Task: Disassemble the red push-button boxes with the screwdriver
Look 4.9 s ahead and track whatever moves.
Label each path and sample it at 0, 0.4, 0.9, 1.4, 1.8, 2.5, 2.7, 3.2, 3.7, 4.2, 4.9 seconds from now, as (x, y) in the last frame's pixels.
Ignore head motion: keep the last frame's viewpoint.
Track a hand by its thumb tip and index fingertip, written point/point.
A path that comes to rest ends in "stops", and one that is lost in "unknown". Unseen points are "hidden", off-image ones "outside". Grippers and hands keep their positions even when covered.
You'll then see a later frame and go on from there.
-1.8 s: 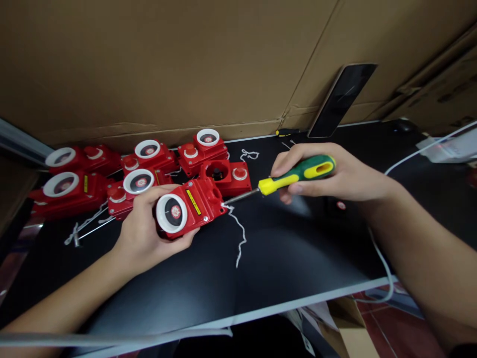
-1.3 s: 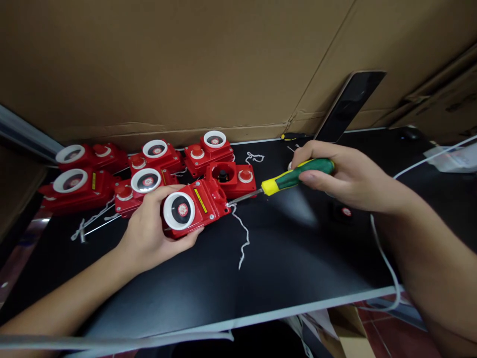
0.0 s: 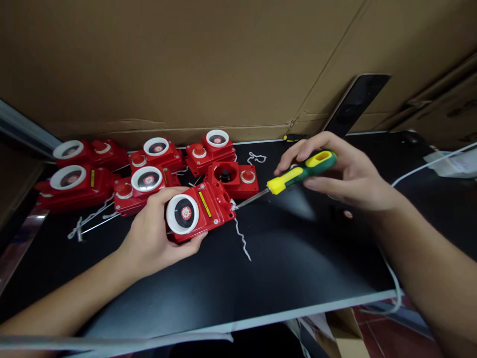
green and yellow screwdriver: (293, 177) (292, 177) (287, 176) (290, 178) (293, 176) (299, 176) (299, 160) (307, 158) (320, 149) (267, 193) (254, 247)
red push-button box: (199, 210) (198, 207) (198, 207) (196, 206) (198, 209) (194, 208) (193, 207) (198, 210) (199, 221) (192, 223) (191, 221)
white string: (241, 235) (241, 233) (240, 232) (239, 231) (239, 230) (236, 225) (234, 221) (235, 218) stops
small silver screw: hidden hidden hidden hidden hidden (231, 203) (241, 198) (260, 207) (275, 197) (200, 244) (218, 255)
left hand: (197, 225)/(188, 189) (197, 224)/(186, 188) (196, 222)/(185, 190) (195, 222)/(185, 188) (197, 222)/(187, 188) (196, 220)/(181, 188) (195, 220)/(180, 189) (195, 219)/(189, 192) (191, 234)/(203, 199) (209, 239)/(208, 235) (205, 247)/(213, 251)
right hand: (304, 180)/(300, 160) (302, 178)/(293, 158) (290, 171)/(284, 158) (291, 189)/(284, 165) (301, 179)/(291, 154) (290, 174)/(281, 171) (294, 166)/(295, 151) (302, 150)/(300, 144) (319, 128)/(316, 135) (267, 184)/(264, 183) (234, 281)/(236, 256)

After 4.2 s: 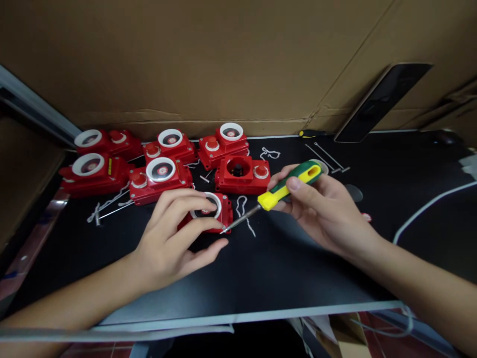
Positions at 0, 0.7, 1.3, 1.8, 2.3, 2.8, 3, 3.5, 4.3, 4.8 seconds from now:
green and yellow screwdriver: (283, 189) (267, 242) (255, 240) (312, 162) (304, 167) (306, 165) (319, 152) (316, 170) (267, 222) (442, 99)
white string: (244, 213) (244, 213) (244, 213) (244, 213) (244, 213) (244, 213) (244, 213) (244, 213) (249, 229) (350, 127)
small silver screw: (222, 233) (229, 248) hidden hidden (291, 178) stops
left hand: (220, 232)/(220, 227) (216, 239)/(224, 244) (220, 249)/(230, 259) (192, 213)/(207, 207) (200, 225)/(209, 201) (202, 224)/(213, 201) (204, 227)/(209, 199) (205, 224)/(211, 202) (194, 228)/(204, 194) (200, 227)/(212, 202)
right hand: (285, 179)/(281, 179) (246, 274)/(247, 250) (231, 276)/(239, 256) (302, 169)/(310, 174) (292, 173)/(299, 175) (294, 171)/(303, 176) (299, 158)/(316, 168) (311, 146)/(297, 174) (244, 229)/(257, 233) (373, 94)/(373, 112)

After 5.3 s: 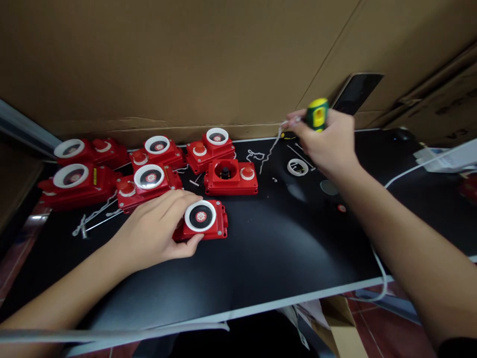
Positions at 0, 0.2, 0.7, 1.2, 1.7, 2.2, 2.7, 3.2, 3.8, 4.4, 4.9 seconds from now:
green and yellow screwdriver: (317, 115) (274, 149) (294, 133) (304, 127) (312, 124) (333, 131) (257, 156) (255, 164) (265, 169) stops
white string: (274, 142) (258, 158) (278, 146) (286, 141) (279, 151) stops
white string: (256, 156) (256, 156) (271, 150) (284, 149) (276, 151) (276, 151) hidden hidden hidden hidden hidden
left hand: (192, 229)/(202, 206) (192, 228)/(201, 206) (195, 227)/(199, 203) (195, 227)/(200, 204) (196, 228)/(202, 206) (214, 237)/(210, 210) (213, 238)/(208, 211) (213, 238)/(207, 210) (210, 236)/(208, 208) stops
right hand: (284, 125)/(282, 125) (262, 156)/(262, 152) (291, 141)/(292, 144) (291, 136)/(297, 138) (302, 132)/(303, 135) (290, 145)/(304, 144) (230, 187)/(245, 152) (231, 193)/(239, 165) (234, 191)/(252, 164) (237, 199)/(233, 176) (244, 189)/(248, 174)

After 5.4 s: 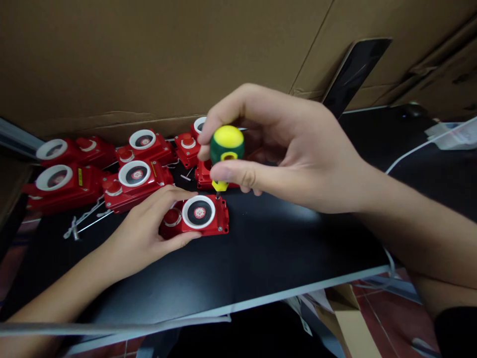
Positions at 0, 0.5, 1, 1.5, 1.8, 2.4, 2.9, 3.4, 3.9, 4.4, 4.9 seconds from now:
green and yellow screwdriver: (226, 153) (226, 155) (223, 167) (239, 157) (234, 170) (234, 154) (228, 150) (229, 154) (235, 157) (233, 154) (235, 162)
right hand: (210, 177)/(204, 152) (222, 176)/(200, 142) (205, 222)/(211, 171) (219, 205)/(219, 167) (241, 203)/(192, 165) (226, 174)/(206, 150) (220, 171)/(207, 138) (224, 172)/(211, 146) (220, 185)/(215, 161) (219, 185)/(214, 159) (205, 210)/(210, 174)

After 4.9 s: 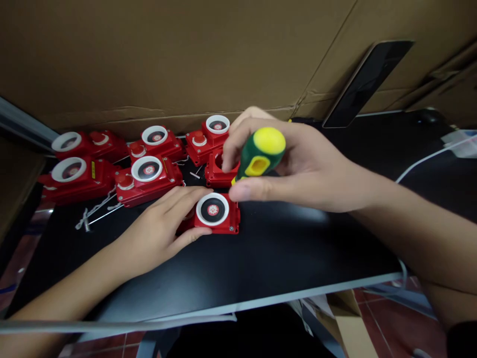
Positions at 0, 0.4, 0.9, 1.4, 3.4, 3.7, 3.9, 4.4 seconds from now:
green and yellow screwdriver: (258, 159) (247, 146) (238, 148) (238, 147) (374, 85) (367, 116) (305, 174) (272, 175)
left hand: (210, 228)/(213, 196) (212, 230)/(213, 194) (212, 228)/(212, 195) (211, 228)/(213, 195) (209, 225)/(209, 195) (214, 227)/(205, 200) (214, 227)/(202, 203) (214, 229)/(201, 205)
right hand: (226, 206)/(229, 171) (230, 194)/(226, 157) (230, 186)/(228, 156) (222, 194)/(219, 151) (327, 104)/(347, 119) (339, 77)/(308, 125) (252, 174)/(275, 195) (234, 174)/(258, 190)

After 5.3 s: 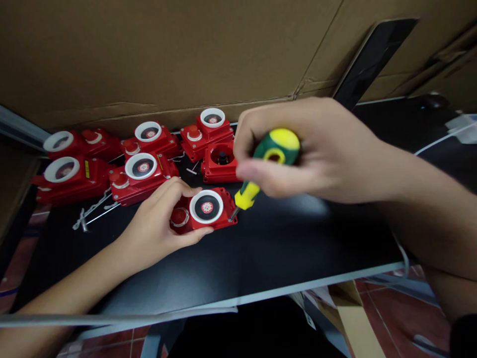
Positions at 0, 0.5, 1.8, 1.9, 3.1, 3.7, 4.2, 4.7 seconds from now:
green and yellow screwdriver: (267, 164) (238, 179) hidden hidden (244, 159) (234, 160) (232, 167) hidden
red push-button box: (203, 211) (202, 210) (197, 206) (200, 207) (206, 203) (203, 200) stops
left hand: (212, 227)/(197, 202) (211, 225)/(196, 201) (209, 219)/(199, 198) (207, 216)/(197, 194) (208, 215)/(204, 189) (204, 212)/(200, 185) stops
right hand: (224, 174)/(248, 179) (216, 217)/(219, 189) unknown

